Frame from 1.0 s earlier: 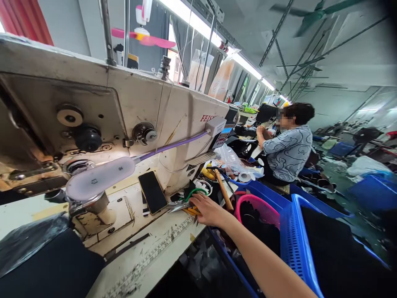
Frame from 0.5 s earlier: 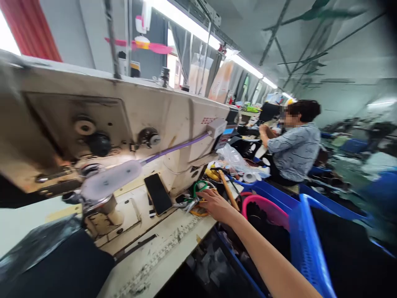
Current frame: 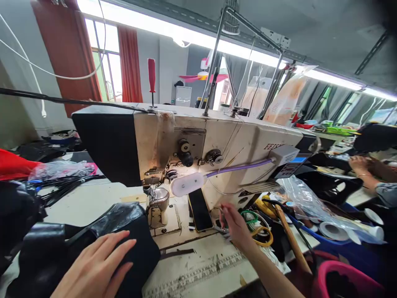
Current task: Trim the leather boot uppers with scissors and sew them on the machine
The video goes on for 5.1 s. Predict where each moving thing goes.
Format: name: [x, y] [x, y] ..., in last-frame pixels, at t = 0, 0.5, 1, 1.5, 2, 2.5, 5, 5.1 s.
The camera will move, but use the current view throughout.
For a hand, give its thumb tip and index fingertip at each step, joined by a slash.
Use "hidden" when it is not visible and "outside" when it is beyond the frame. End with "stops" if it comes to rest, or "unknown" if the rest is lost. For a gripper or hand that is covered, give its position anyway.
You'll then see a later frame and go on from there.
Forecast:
small black thread snips: [220, 229] [193, 203] hidden hidden hidden hidden [218, 166] [225, 170]
curved metal bobbin cover: [161, 199] [176, 202] [176, 207] stops
left hand: [133, 262]/[141, 244] [132, 249]/[138, 234] [149, 228]/[152, 216] [152, 208]/[156, 206] [152, 205]/[157, 205] [152, 196]/[155, 200] unknown
right hand: [221, 209]/[210, 206] [181, 201]/[180, 196] unknown

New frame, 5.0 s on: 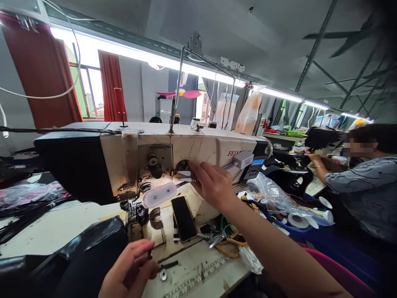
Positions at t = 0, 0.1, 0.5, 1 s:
small black thread snips: [191, 175] [196, 179] [166, 260] [165, 272]
small metal bobbin case: hidden [149, 254] [149, 275] [145, 276]
right hand: [194, 176]/[189, 166] [191, 185]/[188, 176] [151, 287]/[152, 288] [148, 284]/[156, 292]

